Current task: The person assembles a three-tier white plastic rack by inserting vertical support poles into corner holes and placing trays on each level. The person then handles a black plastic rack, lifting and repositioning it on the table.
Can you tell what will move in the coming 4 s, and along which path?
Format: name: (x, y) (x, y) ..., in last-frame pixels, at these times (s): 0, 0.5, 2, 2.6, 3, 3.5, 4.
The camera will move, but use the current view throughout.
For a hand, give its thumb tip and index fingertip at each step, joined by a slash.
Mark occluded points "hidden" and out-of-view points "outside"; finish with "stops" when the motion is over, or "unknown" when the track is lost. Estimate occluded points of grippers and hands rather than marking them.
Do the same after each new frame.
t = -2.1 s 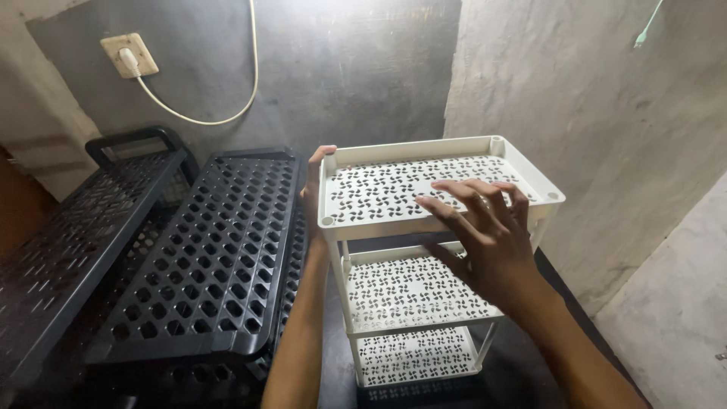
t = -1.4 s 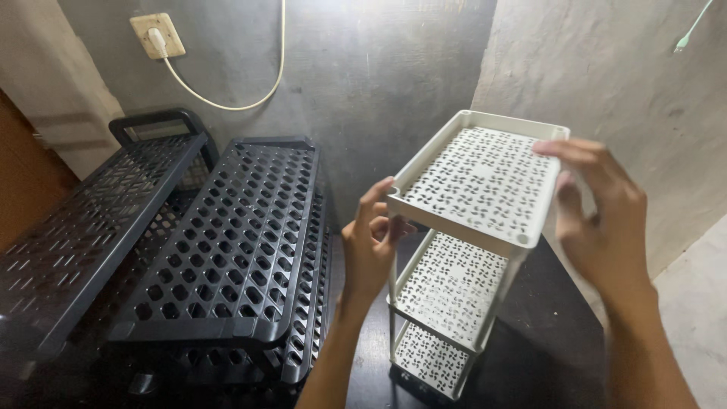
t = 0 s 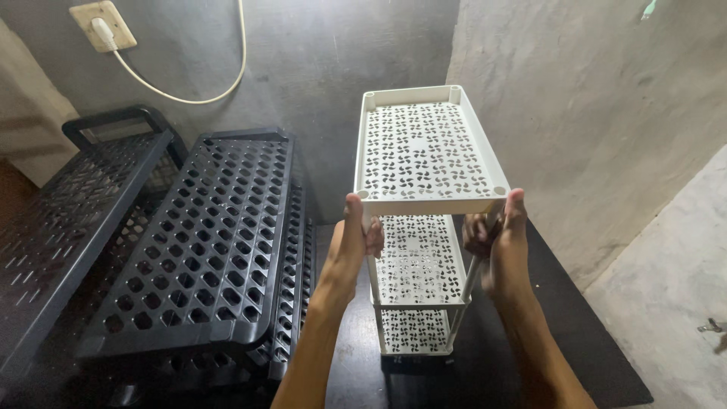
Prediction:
white three-tier plastic rack: (420, 225) (413, 218) (412, 221) (423, 220) (441, 207) (457, 209) (459, 199)
left hand: (343, 199)/(368, 238) (356, 185)/(365, 223) (335, 197)/(360, 229) (362, 215)/(388, 239) (462, 235)/(465, 226) (356, 192)/(351, 175) (402, 231)/(401, 214)
right hand: (517, 193)/(488, 227) (493, 173)/(485, 215) (438, 271)/(459, 251) (386, 278)/(397, 262) (432, 264)/(440, 255) (527, 245)/(541, 229) (533, 207)/(554, 185)

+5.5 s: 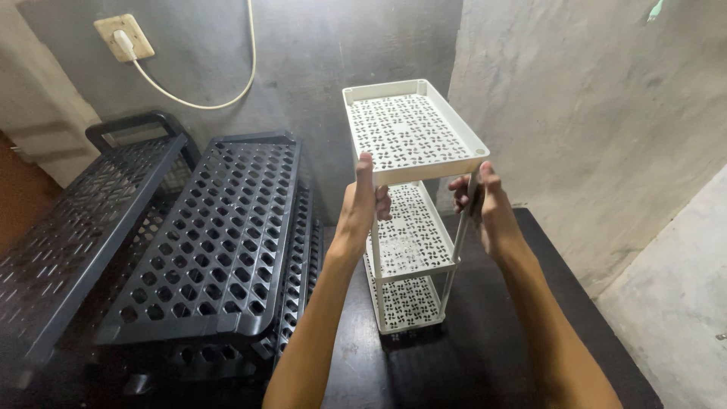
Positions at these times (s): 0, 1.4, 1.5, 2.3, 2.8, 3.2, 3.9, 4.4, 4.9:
white three-tier plastic rack: (409, 207) (406, 209) (405, 211) (400, 208) (396, 206) (390, 217) (387, 211) (398, 215) (392, 215)
left hand: (360, 158)/(374, 196) (352, 171)/(362, 208) (352, 173)/(361, 210) (375, 263)/(353, 239) (371, 275)/(350, 256) (348, 284)/(327, 265) (381, 272)/(383, 282) (294, 169)/(324, 191) (298, 161)/(313, 195)
right hand: (490, 162)/(459, 190) (486, 158)/(474, 199) (486, 157)/(476, 198) (438, 254)/(463, 214) (450, 275)/(437, 260) (456, 268)/(444, 263) (456, 176)/(453, 168) (518, 139)/(472, 167) (514, 136)/(500, 174)

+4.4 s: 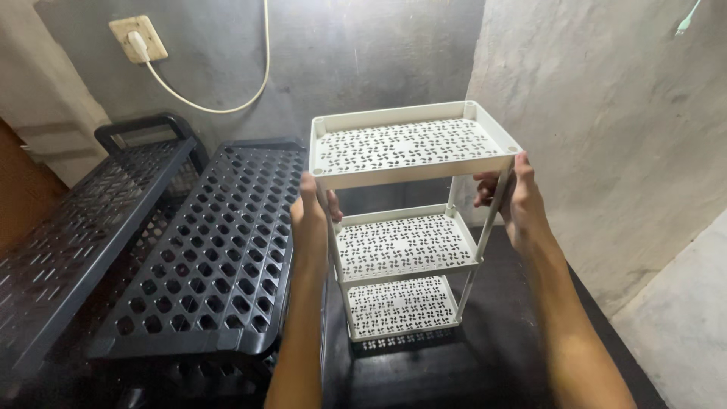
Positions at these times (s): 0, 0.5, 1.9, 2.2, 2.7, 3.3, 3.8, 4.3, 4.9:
white three-tier plastic rack: (407, 225) (402, 225) (406, 228) (419, 230) (427, 225) (456, 228) (465, 226) (487, 227) (563, 230)
left hand: (304, 177)/(333, 199) (310, 168)/(322, 202) (373, 290)/(353, 257) (391, 322)/(377, 296) (424, 391)/(417, 352) (420, 388)/(409, 346) (420, 395)/(414, 362) (422, 387)/(414, 361) (423, 387)/(414, 356)
right hand: (529, 153)/(481, 179) (524, 150)/(510, 188) (482, 298)/(454, 300) (474, 338)/(475, 333) (467, 328)/(482, 314) (474, 356)/(491, 339) (420, 361)/(434, 330) (437, 352)/(446, 330) (490, 353)/(494, 330)

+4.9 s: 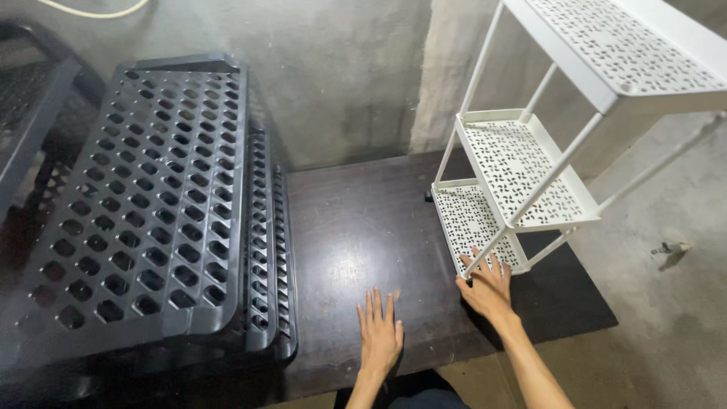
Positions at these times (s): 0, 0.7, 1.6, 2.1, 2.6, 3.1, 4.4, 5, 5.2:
white three-tier plastic rack: (532, 150) (553, 135) (542, 113) (544, 106) (544, 107) (511, 122) stops
black plastic rack with hexagonal holes: (153, 216) (153, 216) (153, 216) (153, 216) (153, 216) (153, 216) (153, 216) (178, 228) (177, 228)
left hand: (399, 322)/(387, 295) (392, 324)/(382, 298) (389, 342)/(381, 312) (391, 344)/(384, 313) (391, 347)/(384, 315) (390, 346)/(383, 318) (185, 396)/(141, 396) (191, 361)/(175, 338) (185, 357)/(203, 327)
right hand: (459, 279)/(463, 257) (485, 254)/(489, 233) (481, 232)/(485, 213) (474, 225)/(479, 208) (474, 222)/(481, 206) (479, 237)/(493, 211) (330, 305)/(322, 288) (231, 201)/(214, 203) (211, 203)/(207, 198)

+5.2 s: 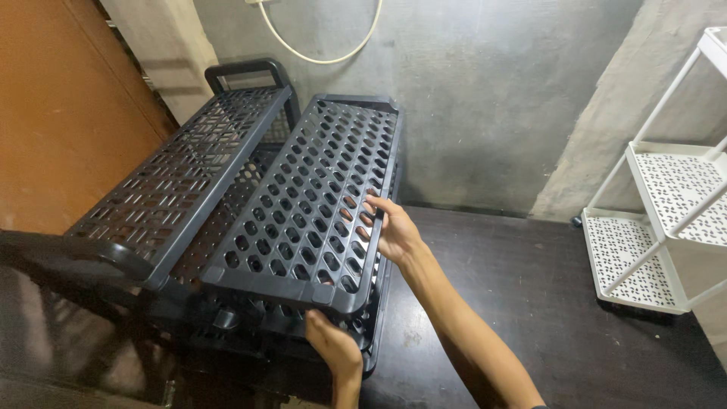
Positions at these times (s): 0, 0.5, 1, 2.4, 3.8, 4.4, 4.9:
black plastic rack with hexagonal holes: (318, 211) (327, 221) (355, 252) (499, 255) (504, 247) stops
left hand: (312, 311)/(327, 293) (299, 335)/(321, 319) (226, 362)/(218, 327) (295, 250)/(321, 251) (323, 236)/(347, 245) (324, 234)/(343, 236) (315, 252)/(342, 244)
right hand: (368, 193)/(363, 189) (408, 180)/(374, 182) (459, 214)/(405, 216) (535, 308)/(542, 238) (535, 320)/(507, 289) (592, 308)/(571, 285) (450, 406)/(436, 387)

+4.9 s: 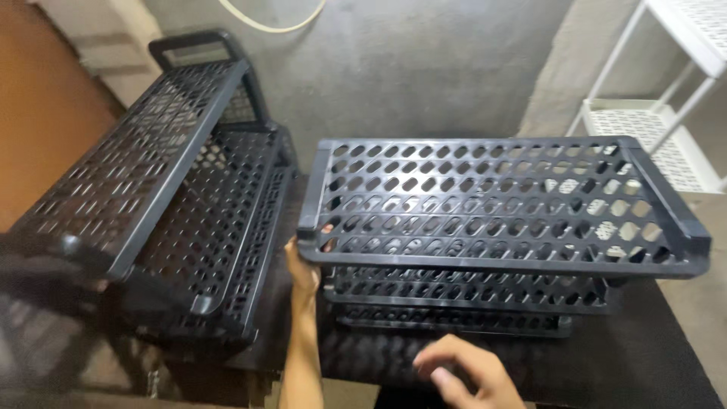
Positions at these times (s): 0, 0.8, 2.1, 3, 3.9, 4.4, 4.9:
left hand: (289, 238)/(316, 228) (320, 232)/(325, 226) (320, 174)/(326, 163) (332, 195)/(341, 187) (267, 170)/(279, 159) (587, 245)/(589, 224) (637, 278)/(722, 242)
right hand: (432, 373)/(417, 358) (345, 263)/(291, 225) (349, 175)/(352, 151) (338, 153)/(339, 133) (562, 178)/(549, 155) (723, 291)/outside (646, 262)/(683, 236)

